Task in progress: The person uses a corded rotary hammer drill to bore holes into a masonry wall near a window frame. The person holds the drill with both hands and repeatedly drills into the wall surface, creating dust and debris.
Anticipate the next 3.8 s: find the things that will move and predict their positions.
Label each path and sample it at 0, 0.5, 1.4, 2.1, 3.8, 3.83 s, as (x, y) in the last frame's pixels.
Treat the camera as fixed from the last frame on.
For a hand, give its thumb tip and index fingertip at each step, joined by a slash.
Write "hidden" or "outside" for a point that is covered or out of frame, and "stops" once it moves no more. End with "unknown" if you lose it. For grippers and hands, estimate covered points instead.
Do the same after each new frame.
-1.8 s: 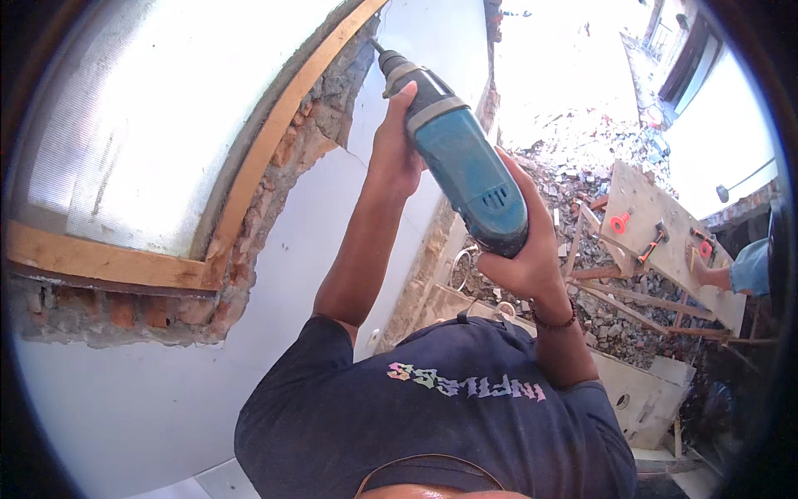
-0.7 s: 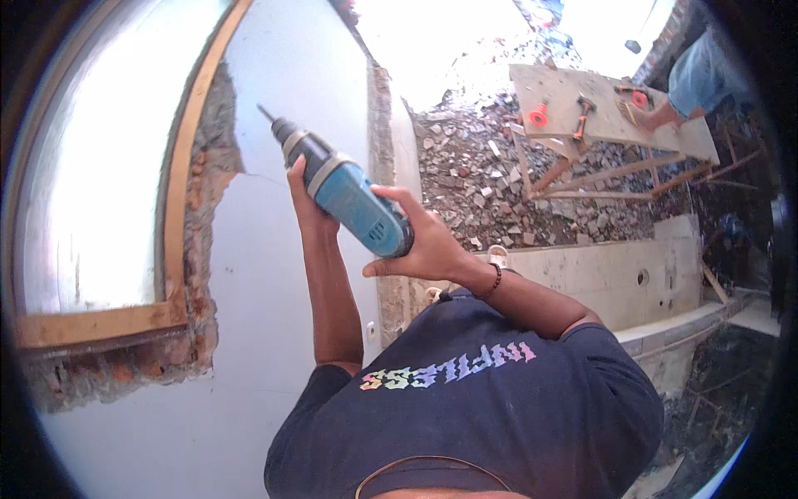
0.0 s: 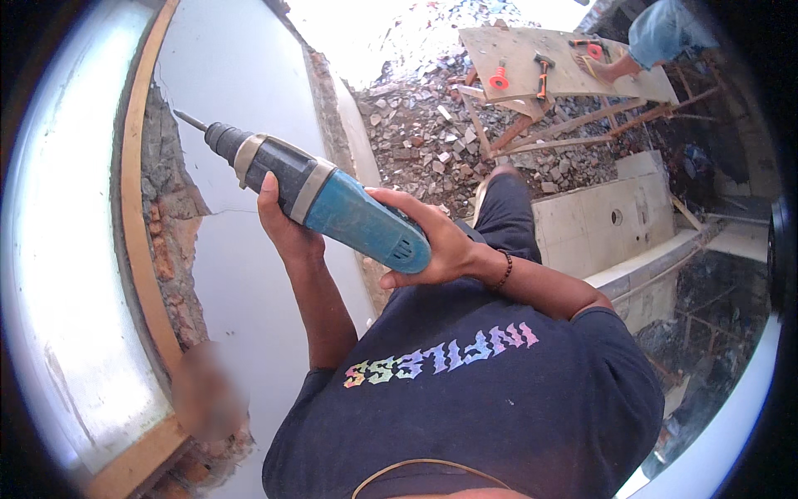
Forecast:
teal corded rotary hammer drill: (318, 196) (317, 174) (268, 112) (242, 150) (275, 125) (276, 121)
left hand: (261, 181)/(283, 158) (268, 153)/(291, 140) (214, 125)/(243, 101) (194, 164)/(233, 124) (228, 131)/(257, 104) (228, 131)/(258, 104)
right hand: (387, 290)/(371, 191) (376, 270)/(371, 172) (346, 185)/(336, 76) (309, 250)/(302, 101) (344, 192)/(328, 80) (344, 189)/(331, 78)

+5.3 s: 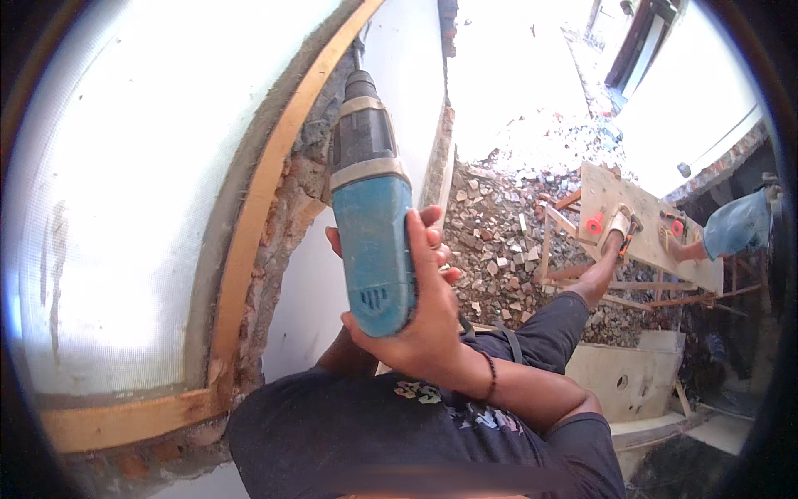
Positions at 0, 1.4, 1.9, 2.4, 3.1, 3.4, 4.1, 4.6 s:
teal corded rotary hammer drill: (370, 185) (423, 165) (348, 178) (367, 182) (454, 158) (528, 159) (414, 156) (385, 169)
left hand: (334, 237)/(417, 215) (386, 216)/(460, 181) (299, 209)/(388, 194) (323, 222)/(404, 195) (457, 185)/(489, 180) (532, 195)/(545, 184) (366, 203)/(453, 174) (343, 201)/(433, 187)
right hand: (360, 319)/(419, 220) (435, 287)/(480, 189) (321, 292)/(378, 208) (355, 287)/(391, 214) (474, 243)/(499, 195) (566, 254)/(577, 188) (421, 295)/(471, 187) (384, 313)/(432, 201)

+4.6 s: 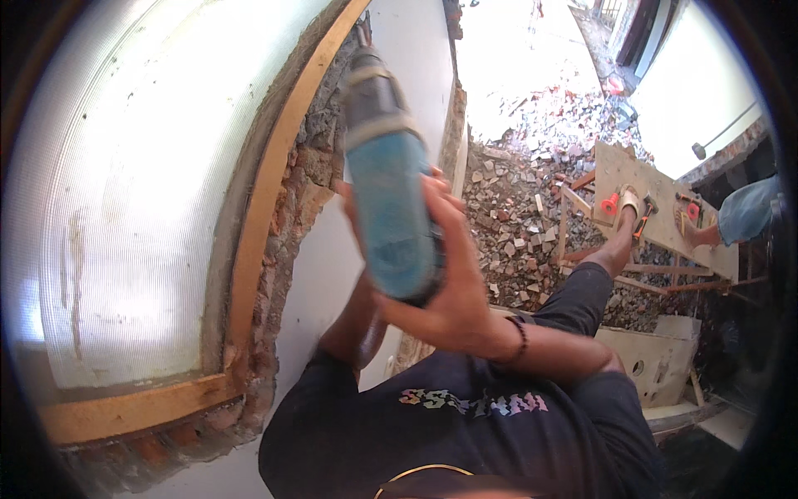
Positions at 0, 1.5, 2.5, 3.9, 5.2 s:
teal corded rotary hammer drill: (385, 156) (470, 93) (371, 132) (420, 136) (556, 118)
left hand: (347, 189)/(436, 172) (374, 77)/(453, 56) (346, 94)/(399, 65) (358, 102)/(422, 84) (484, 82)/(515, 73)
right hand: (390, 296)/(431, 186) (498, 202)/(520, 103) (371, 229)/(366, 93) (472, 251)/(476, 142) (594, 216)/(608, 157)

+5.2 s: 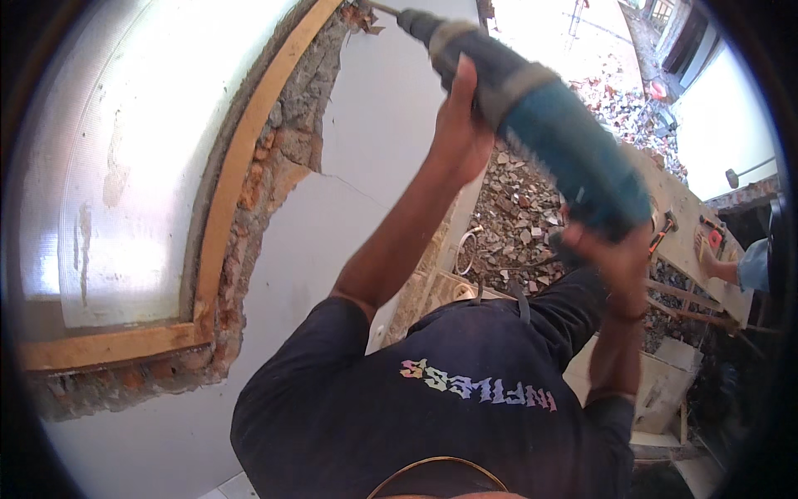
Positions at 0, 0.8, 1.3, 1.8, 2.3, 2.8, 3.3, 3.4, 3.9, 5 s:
teal corded rotary hammer drill: (536, 110) hidden (521, 135) (394, 138) (379, 154) (361, 148) (345, 136) (347, 133) (392, 123) (497, 147)
left hand: (449, 68)/(500, 57) outside (471, 84)/(499, 81) (353, 104)/(405, 103) (337, 122)/(394, 105) (318, 116)/(389, 103) (313, 97)/(382, 90) (313, 100)/(382, 88) (354, 90)/(416, 85) (413, 133)/(460, 114)
right hand: (566, 227)/(601, 161) (652, 1)/outside (531, 249)/(576, 182) (398, 246)/(433, 188) (383, 254)/(408, 202) (357, 242)/(373, 192) (340, 229)/(346, 170) (339, 226)/(342, 167) (418, 214)/(411, 153) (560, 272)/(576, 176)

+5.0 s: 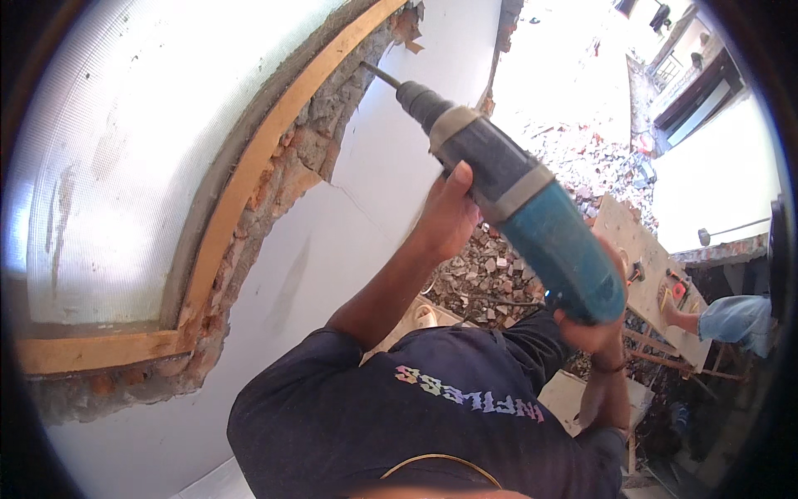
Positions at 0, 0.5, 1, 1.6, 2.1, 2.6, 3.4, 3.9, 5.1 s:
teal corded rotary hammer drill: (521, 200) (393, 251) (372, 262) (559, 163) (575, 129) (595, 59) (453, 242) (456, 266) (391, 237)
left hand: (447, 168)/(487, 156) (341, 200)/(415, 187) (332, 211)/(404, 198) (478, 114)/(515, 108) (429, 90)/(518, 65) (371, 53)/outside (401, 200)/(446, 183) (401, 226)/(439, 211) (325, 185)/(412, 173)
right hand: (556, 320)/(584, 238) (395, 346)/(433, 303) (366, 374)/(390, 312) (624, 289)/(630, 230) (665, 311)/(696, 227) (707, 269)/(736, 179) (459, 339)/(500, 287) (458, 354)/(489, 297) (405, 381)/(450, 288)

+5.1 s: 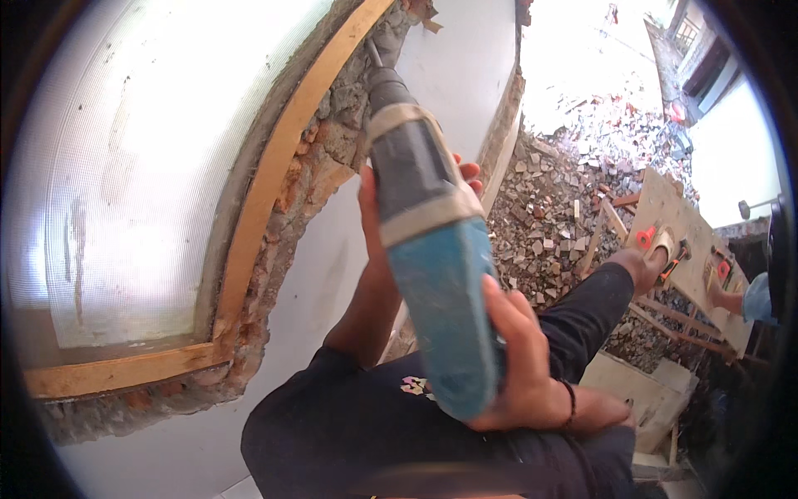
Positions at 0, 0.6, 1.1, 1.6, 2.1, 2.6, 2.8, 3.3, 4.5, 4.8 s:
teal corded rotary hammer drill: (431, 225) (520, 258) (597, 162) (639, 62) (605, 113) (534, 169) (638, 210) (455, 211) (471, 190) (459, 195)
left hand: (355, 175)/(448, 153) (437, 172)/(493, 165) (484, 100)/(529, 88) (498, 15)/(539, 6) (503, 66)/(520, 70) (471, 135)/(497, 119) (561, 155)/(579, 142) (385, 154)/(463, 139) (419, 128)/(451, 128) (416, 134)/(458, 134)
right hand: (453, 380)/(499, 278) (517, 366)/(561, 288) (649, 305)/(658, 217) (749, 184)/(720, 156) (675, 228)/(669, 189) (573, 284)/(598, 212) (635, 343)/(670, 277) (466, 327)/(507, 264) (469, 270)/(503, 227) (461, 271)/(495, 232)

